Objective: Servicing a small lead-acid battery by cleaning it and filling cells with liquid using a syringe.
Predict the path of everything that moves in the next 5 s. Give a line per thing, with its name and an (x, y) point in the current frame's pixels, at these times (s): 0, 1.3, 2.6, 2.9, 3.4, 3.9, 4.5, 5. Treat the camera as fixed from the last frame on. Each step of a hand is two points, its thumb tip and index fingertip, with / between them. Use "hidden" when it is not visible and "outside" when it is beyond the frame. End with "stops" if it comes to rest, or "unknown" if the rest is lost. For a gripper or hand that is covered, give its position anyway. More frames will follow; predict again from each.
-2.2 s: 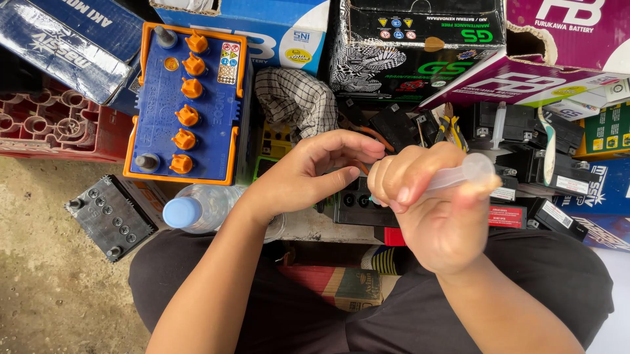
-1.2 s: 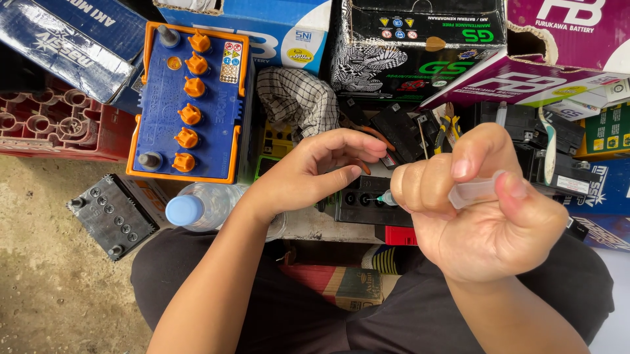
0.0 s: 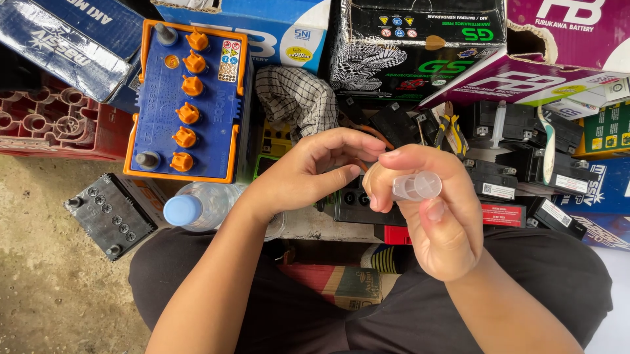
clear syringe with green needle hub: (404, 188) (404, 183) (424, 180) (467, 184) (538, 197) (516, 197) (497, 214) (465, 210)
small black six-cell battery: (384, 201) (384, 201) (384, 201) (384, 201) (384, 201) (383, 203) (389, 212) (387, 211)
left hand: (354, 175)/(376, 148) (355, 175)/(379, 150) (356, 176)/(380, 151) (356, 176)/(378, 151) (357, 176)/(380, 154) (366, 211)/(384, 155) (363, 244)/(383, 185) (365, 244)/(381, 181)
right hand: (428, 196)/(392, 162) (422, 184)/(392, 177) (470, 175)/(424, 175) (553, 188)/(484, 179) outside/(559, 198) (583, 178)/(548, 173) (540, 208)/(508, 207) (499, 202)/(464, 207)

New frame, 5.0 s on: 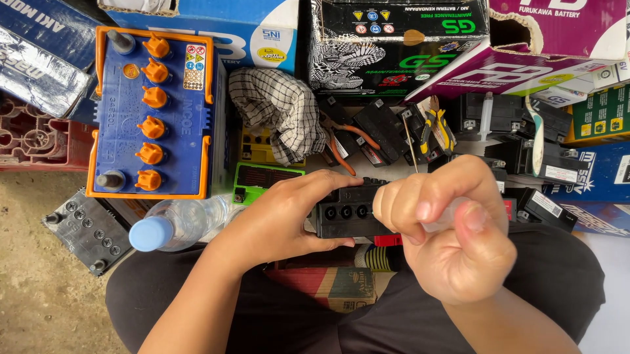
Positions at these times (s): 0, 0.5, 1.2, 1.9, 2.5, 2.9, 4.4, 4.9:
clear syringe with green needle hub: (433, 216) (415, 206) (408, 216) (410, 197) (421, 195) (432, 199) (409, 212) (398, 207)
right hand: (465, 207)/(432, 212) (460, 206)/(419, 196) (434, 227)/(411, 195) (444, 196)/(407, 189) (468, 198)/(419, 193) (490, 206)/(435, 199) (437, 226)/(392, 221) (419, 218)/(386, 212)

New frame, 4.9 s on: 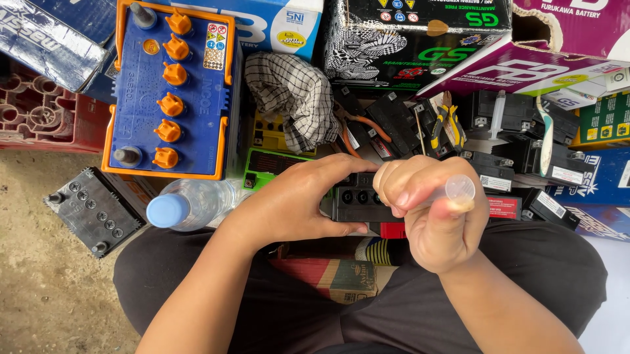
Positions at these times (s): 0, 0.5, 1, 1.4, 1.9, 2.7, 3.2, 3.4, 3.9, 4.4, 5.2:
clear syringe with green needle hub: (425, 194) (433, 195) (444, 188) (447, 190) (460, 191) (443, 219) (536, 203) (563, 209) (573, 194) (518, 188) (544, 194)
right hand: (449, 204)/(411, 200) (463, 208)/(414, 203) (491, 200)/(433, 198) (499, 207)/(434, 203) (521, 206)/(441, 205) (481, 247)/(412, 232) outside/(533, 221) outside/(587, 231) outside/(551, 218) (580, 196)/(511, 183) outside/(521, 215)

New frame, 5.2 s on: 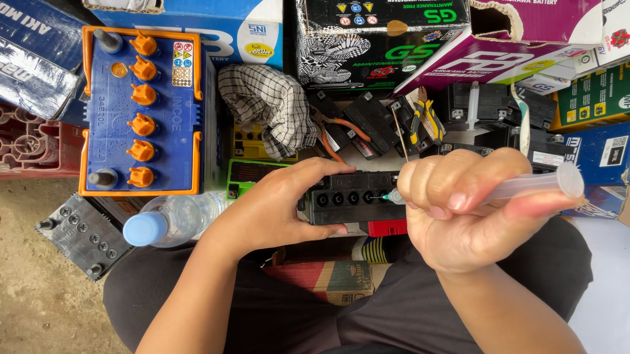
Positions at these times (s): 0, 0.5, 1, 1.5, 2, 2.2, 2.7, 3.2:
clear syringe with green needle hub: (484, 188) (542, 188) (518, 176) (524, 175) (529, 172) (532, 172) (553, 196) (542, 185)
right hand: (565, 202)/(468, 209) outside/(537, 204) (602, 184)/(494, 199) (612, 191)/(499, 201) (619, 189)/(500, 203) (627, 190)/(503, 203) outside/(524, 217) (627, 202)/(501, 217)

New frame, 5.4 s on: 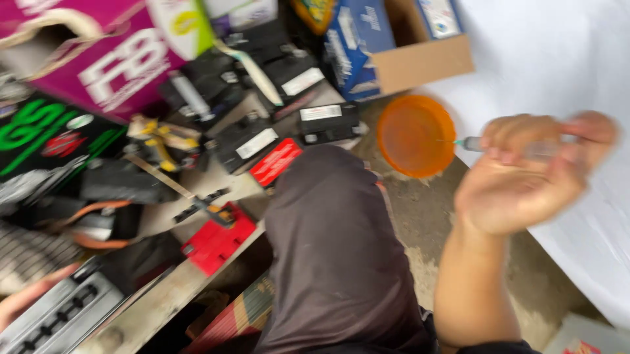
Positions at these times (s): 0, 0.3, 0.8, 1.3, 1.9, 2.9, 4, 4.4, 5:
clear syringe with green needle hub: (522, 148) (594, 164) (445, 156) (433, 170) (413, 198) (423, 200) (398, 196) (392, 201) (386, 196)
small black six-cell battery: hidden (202, 221) (318, 201) (340, 206) (346, 204) stops
right hand: (570, 154)/(566, 122) outside (510, 138)/(485, 58) (476, 159)/(456, 104) (439, 207)/(428, 153) (455, 211)/(446, 152) (421, 201)/(410, 151) (407, 206)/(409, 159) (407, 204)/(387, 186)

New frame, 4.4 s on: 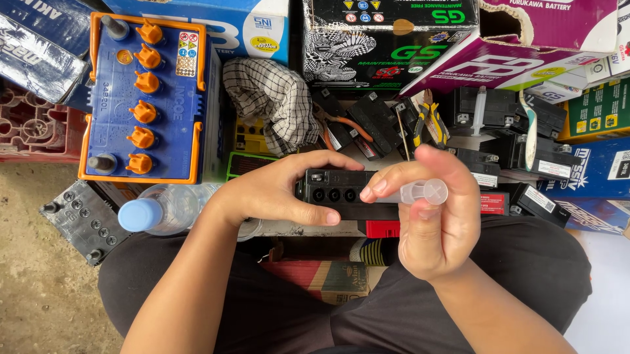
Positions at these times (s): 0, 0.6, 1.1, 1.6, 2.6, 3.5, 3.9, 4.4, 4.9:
clear syringe with green needle hub: (406, 194) (401, 187) (401, 185) (463, 201) (422, 187) (426, 187) (467, 200) (494, 219) (448, 206)
right hand: (421, 199)/(426, 152) (423, 195)/(403, 178) (424, 189)/(402, 176) (509, 224)/(480, 193) (452, 192)/(433, 174) (454, 195)/(432, 177) (520, 215)/(477, 188) (558, 248)/(504, 211) (486, 225)/(449, 195)

